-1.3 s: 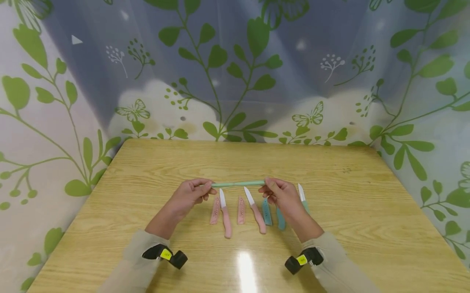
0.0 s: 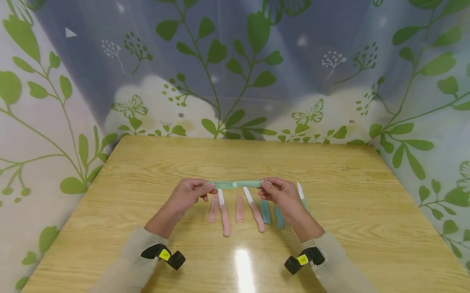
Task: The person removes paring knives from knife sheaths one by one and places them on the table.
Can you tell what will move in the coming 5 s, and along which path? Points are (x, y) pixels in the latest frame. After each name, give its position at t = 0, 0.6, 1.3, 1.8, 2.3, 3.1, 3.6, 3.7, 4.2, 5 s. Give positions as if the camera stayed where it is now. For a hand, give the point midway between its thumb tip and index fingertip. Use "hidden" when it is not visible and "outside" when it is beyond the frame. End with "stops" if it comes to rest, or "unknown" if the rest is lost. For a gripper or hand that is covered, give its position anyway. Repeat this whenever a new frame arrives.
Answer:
green-handled paring knife: (241, 184) (240, 185) (273, 166) (277, 168) (282, 164) (272, 173) (243, 183) (238, 186) (218, 198) (203, 205)
green knife sheath: (222, 185) (220, 186) (191, 178) (186, 181) (181, 188) (182, 191) (180, 194) (179, 195) (181, 201) (185, 205)
left hand: (217, 185) (214, 184) (184, 178) (182, 181) (179, 186) (183, 187) (184, 188) (185, 188) (186, 188) (188, 194)
right hand: (260, 181) (260, 181) (291, 167) (293, 170) (294, 171) (262, 185) (233, 196) (230, 198) (213, 207) (204, 209)

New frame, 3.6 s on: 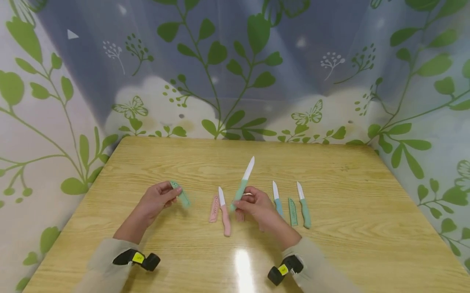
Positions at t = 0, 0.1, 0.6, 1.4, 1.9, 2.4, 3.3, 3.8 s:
green-handled paring knife: (244, 183) (239, 186) (218, 198) (204, 205) (201, 209) (205, 212) (202, 211) hidden
green knife sheath: (181, 195) (180, 195) (181, 201) (186, 205) (185, 207) (188, 209) (188, 211) hidden
left hand: (185, 188) (185, 188) (187, 188) (189, 194) (190, 197) (190, 200) (190, 202) unknown
right hand: (234, 196) (230, 198) (214, 207) (204, 208) (202, 207) (202, 215) (200, 213) unknown

